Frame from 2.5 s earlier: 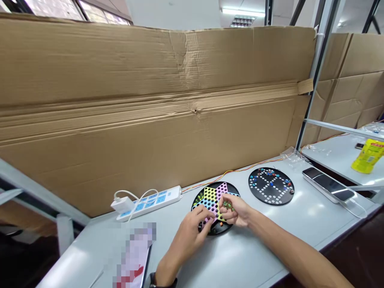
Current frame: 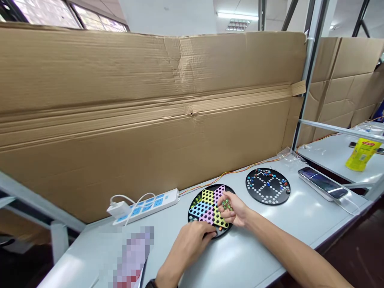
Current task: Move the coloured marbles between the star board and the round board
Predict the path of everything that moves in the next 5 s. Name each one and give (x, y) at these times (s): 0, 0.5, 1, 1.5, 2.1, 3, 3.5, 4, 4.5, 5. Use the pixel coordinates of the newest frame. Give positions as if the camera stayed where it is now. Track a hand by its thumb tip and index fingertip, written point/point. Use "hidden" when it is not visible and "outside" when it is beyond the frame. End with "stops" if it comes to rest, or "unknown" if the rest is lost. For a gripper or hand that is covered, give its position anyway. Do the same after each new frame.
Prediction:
right hand: (219, 192)/(220, 203) (213, 207)/(217, 210) (215, 200)/(220, 204) (259, 184)/(255, 183) (255, 184)/(254, 177) (244, 187)/(244, 179) (239, 187)/(238, 180) (235, 191)/(235, 185) (233, 193)/(234, 187) (232, 193)/(232, 187)

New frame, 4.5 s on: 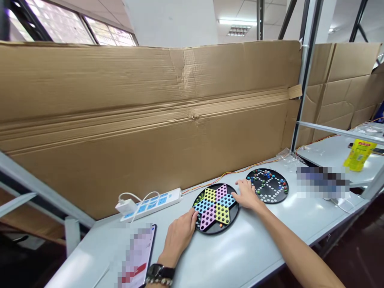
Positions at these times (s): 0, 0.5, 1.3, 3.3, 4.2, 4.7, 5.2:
handful of light blue marbles: hidden hidden hidden (226, 208) (224, 213) (223, 215) (228, 205)
left hand: (194, 214)/(195, 221) (190, 211)/(190, 220) (212, 212)/(211, 218) (195, 215)/(198, 216) unknown

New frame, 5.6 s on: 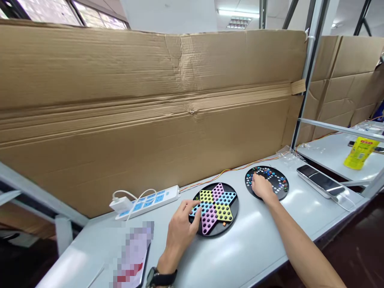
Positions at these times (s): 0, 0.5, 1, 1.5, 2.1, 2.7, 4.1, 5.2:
handful of yellow marbles: (197, 198) (197, 198) hidden hidden hidden (183, 215) (229, 196) (228, 197)
left hand: (198, 207)/(201, 205) (190, 212)/(196, 205) (188, 214)/(196, 211) (190, 214)/(194, 210) (195, 217)/(193, 223) (192, 209)/(191, 217) (194, 220)/(198, 224) (209, 260)/(212, 252)
right hand: (255, 182)/(252, 182) (248, 182)/(248, 178) (213, 232)/(216, 209) (214, 228)/(217, 213) (213, 222)/(218, 214) (212, 214)/(215, 209) (229, 185)/(226, 190) (226, 184)/(224, 191)

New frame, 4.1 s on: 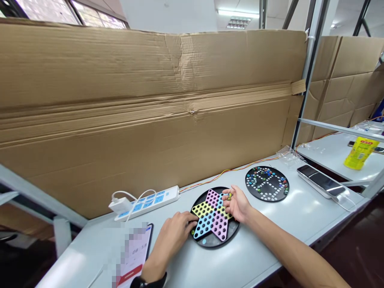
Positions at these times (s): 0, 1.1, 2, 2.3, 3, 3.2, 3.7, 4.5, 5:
left hand: (193, 221)/(198, 224) (209, 261)/(212, 253) (229, 195)/(231, 203) (201, 201)/(204, 205) (185, 220)/(191, 218) (185, 220)/(190, 217) (184, 221)/(188, 217) (180, 217)/(183, 216) (183, 214)/(183, 214)

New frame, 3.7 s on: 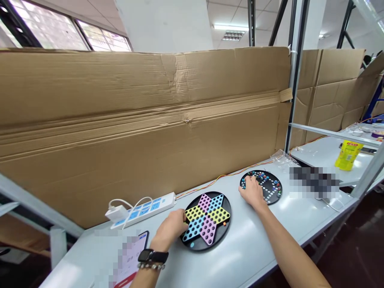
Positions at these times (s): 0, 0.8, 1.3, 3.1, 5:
small bunch of yellow marbles: hidden hidden (179, 234) (231, 196) hidden
left hand: (179, 229)/(184, 224) (175, 225)/(179, 224) (179, 221)/(179, 222) (215, 209)/(219, 212) (215, 206)/(219, 200)
right hand: (242, 187)/(244, 182) (231, 191)/(233, 186) (213, 204)/(217, 199) (222, 183)/(228, 193) (229, 204)/(228, 201)

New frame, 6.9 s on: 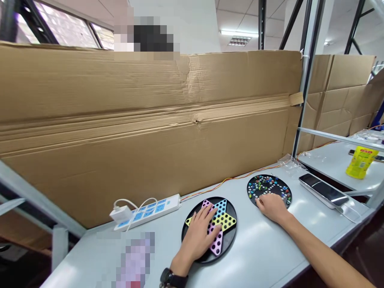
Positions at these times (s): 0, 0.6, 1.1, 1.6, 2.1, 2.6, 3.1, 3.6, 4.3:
small bunch of green marbles: hidden hidden (278, 195) (263, 208) (247, 223) (227, 240) stops
green glass marble: hidden hidden hidden hidden hidden hidden (267, 197) (230, 221) (233, 233)
right hand: (258, 198)/(262, 208) (268, 179)/(270, 199) (274, 172)/(273, 191) (206, 225)/(219, 235) (208, 245)/(214, 246) (271, 193)/(270, 193) (267, 198)/(265, 200) (230, 220)/(232, 221) (251, 197)/(247, 198)

